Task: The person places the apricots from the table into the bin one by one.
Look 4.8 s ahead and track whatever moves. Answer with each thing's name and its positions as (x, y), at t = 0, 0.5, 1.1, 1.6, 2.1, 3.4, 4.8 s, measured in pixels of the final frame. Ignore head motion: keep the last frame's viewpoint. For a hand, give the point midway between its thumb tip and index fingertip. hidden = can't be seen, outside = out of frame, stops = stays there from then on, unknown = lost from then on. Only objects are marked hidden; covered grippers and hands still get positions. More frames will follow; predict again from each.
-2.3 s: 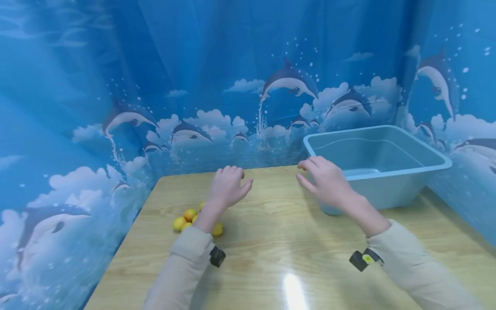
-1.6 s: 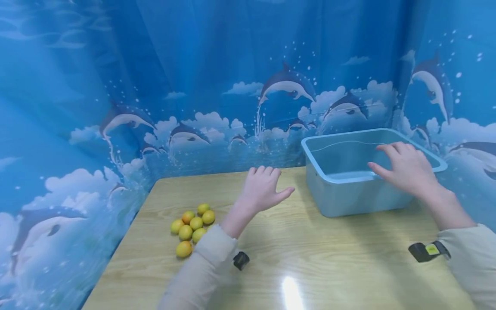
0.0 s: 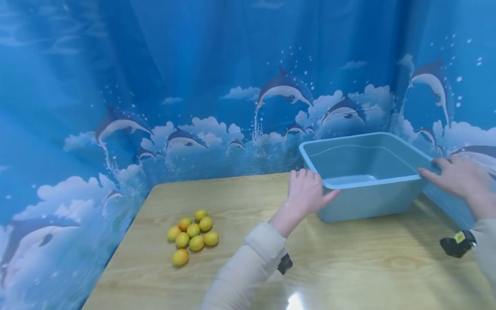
light blue plastic bin: (366, 177) (364, 178) (351, 178) (338, 179) (327, 180) (294, 185) (280, 199)
left hand: (326, 189) (320, 189) (303, 188) (287, 189) (275, 190) (242, 200) (221, 215)
right hand: (432, 167) (429, 167) (411, 170) (394, 173) (379, 175) (347, 186) (335, 201)

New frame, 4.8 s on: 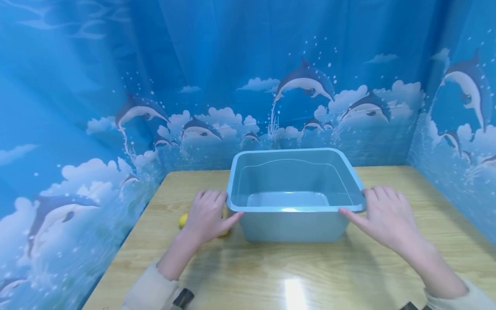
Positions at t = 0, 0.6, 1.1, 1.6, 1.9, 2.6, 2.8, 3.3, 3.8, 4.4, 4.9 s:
orange-yellow apricot: (191, 245) (191, 245) (191, 245) (191, 245) (191, 245) (191, 245) (191, 245) (189, 239) (189, 217) (198, 190) (218, 175)
left hand: (234, 208) (230, 211) (215, 209) (197, 229) (194, 240) (191, 245) (191, 246) (190, 240) (189, 219) (198, 193) (216, 179)
right hand: (353, 201) (353, 208) (338, 218) (337, 221) (338, 222) (338, 222) (337, 222) (337, 223) (338, 223) stops

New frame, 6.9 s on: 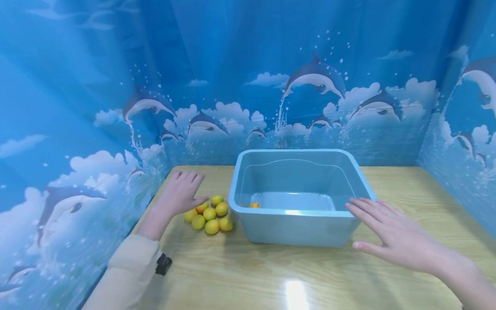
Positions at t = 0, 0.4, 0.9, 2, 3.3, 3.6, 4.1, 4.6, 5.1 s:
yellow apricot: (191, 215) (191, 215) (190, 214) (191, 213) (211, 159) (219, 150) (234, 143) (251, 138) (264, 139)
left hand: (205, 188) (194, 204) (189, 214) (191, 213) (210, 163) (217, 153) (232, 147) (249, 142) (261, 144)

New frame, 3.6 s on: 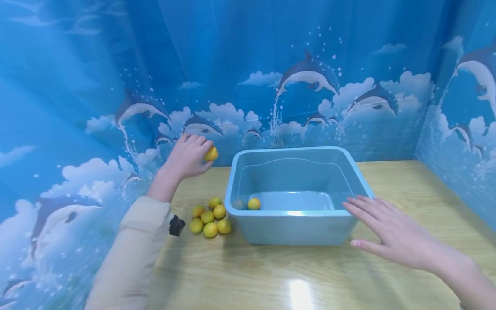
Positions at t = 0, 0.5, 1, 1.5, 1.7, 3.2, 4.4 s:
yellow apricot: (211, 154) (226, 147) (242, 141) (256, 142) (265, 198) stops
left hand: (211, 155) (227, 149) (243, 143) (256, 145) (255, 145) (206, 181) (195, 221)

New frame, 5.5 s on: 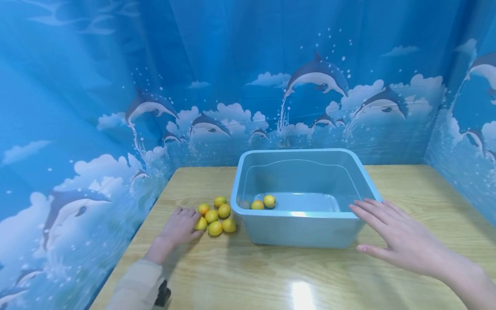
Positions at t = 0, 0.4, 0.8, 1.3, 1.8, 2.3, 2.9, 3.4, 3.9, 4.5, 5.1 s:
yellow apricot: (201, 224) (199, 216) (200, 202) (206, 183) (214, 166) (222, 153) (235, 145) (250, 141) (265, 143) (271, 206) (271, 206)
left hand: (200, 224) (200, 216) (200, 206) (205, 187) (213, 170) (221, 157) (234, 148) (249, 145) (263, 146) (265, 143) (237, 155)

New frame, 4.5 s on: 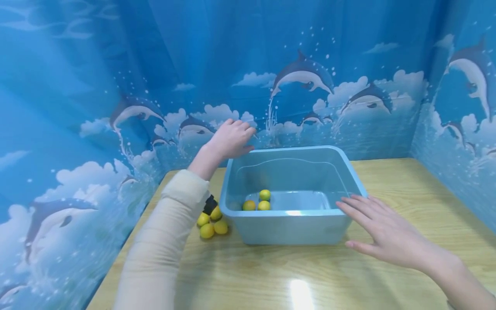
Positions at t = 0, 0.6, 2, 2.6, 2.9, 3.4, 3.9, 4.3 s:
orange-blushed apricot: (194, 213) (194, 213) (194, 213) (192, 213) (188, 207) (191, 192) (197, 184) (204, 174)
left hand: (253, 144) (225, 157) (194, 203) (195, 212) (192, 208) (192, 194) (197, 183) (204, 171)

